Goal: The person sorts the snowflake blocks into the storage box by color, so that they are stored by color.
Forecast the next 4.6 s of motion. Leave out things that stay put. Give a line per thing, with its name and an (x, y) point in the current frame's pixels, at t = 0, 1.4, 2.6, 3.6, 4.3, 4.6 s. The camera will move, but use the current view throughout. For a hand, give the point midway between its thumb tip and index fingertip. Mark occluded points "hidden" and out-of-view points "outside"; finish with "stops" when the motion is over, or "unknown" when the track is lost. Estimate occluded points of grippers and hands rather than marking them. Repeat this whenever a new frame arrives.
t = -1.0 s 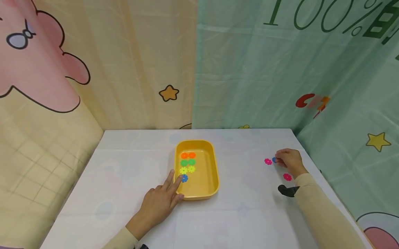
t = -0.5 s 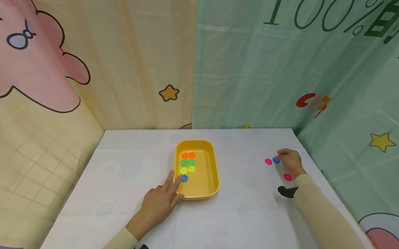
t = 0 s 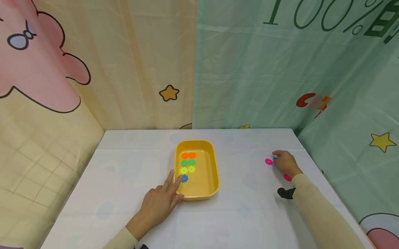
blue snowflake block: (275, 158) (275, 161) (265, 163) (232, 145) (216, 145) (209, 146)
right hand: (275, 159) (275, 164) (266, 160) (235, 142) (218, 141) (209, 143)

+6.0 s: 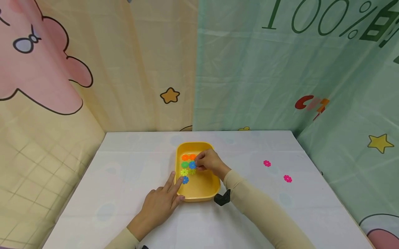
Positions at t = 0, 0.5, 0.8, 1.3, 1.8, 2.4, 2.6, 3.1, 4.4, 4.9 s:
blue snowflake block: (193, 165) (192, 171) (192, 176) stops
right hand: (193, 163) (192, 170) (193, 175) (194, 177) (194, 176) (203, 159) (215, 154) (244, 152) (269, 164) (269, 166)

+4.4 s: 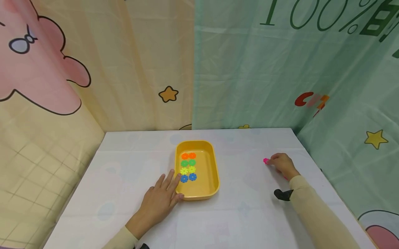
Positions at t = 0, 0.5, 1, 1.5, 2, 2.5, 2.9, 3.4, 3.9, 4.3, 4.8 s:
pink snowflake block: (266, 160) (266, 161) (265, 161) (264, 161) (262, 162) (253, 159) (246, 153) (231, 147) (214, 154) (199, 164) (191, 171)
left hand: (180, 186) (177, 186) (175, 187) (173, 187) (171, 191) (170, 192) stops
right hand: (269, 162) (269, 164) (269, 165) (267, 164) (263, 163) (253, 158) (247, 151) (232, 145) (213, 150) (199, 162) (191, 171)

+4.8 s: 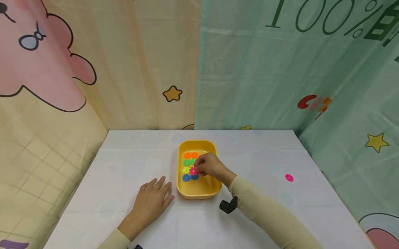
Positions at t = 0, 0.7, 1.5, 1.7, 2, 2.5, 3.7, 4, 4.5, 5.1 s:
pink snowflake block: (193, 171) (187, 186) stops
pink snowflake block: (289, 178) (289, 178) (289, 178) (289, 178) (289, 178) (289, 178) (289, 176) (289, 178) (281, 176) (272, 174)
right hand: (193, 170) (187, 185) (189, 179) (193, 172) (208, 160) (246, 151) (289, 172) (288, 175) (286, 177) (272, 172)

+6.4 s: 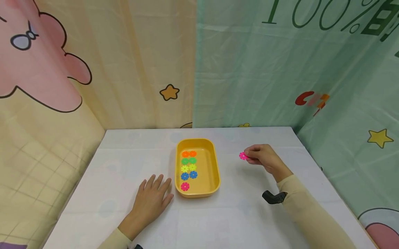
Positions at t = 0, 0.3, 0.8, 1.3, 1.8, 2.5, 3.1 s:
pink snowflake block: (243, 156) (234, 154) (220, 157) (207, 163) (199, 172) (194, 181) (193, 183)
right hand: (244, 153) (234, 151) (220, 153) (206, 160) (198, 170) (193, 179) (194, 181)

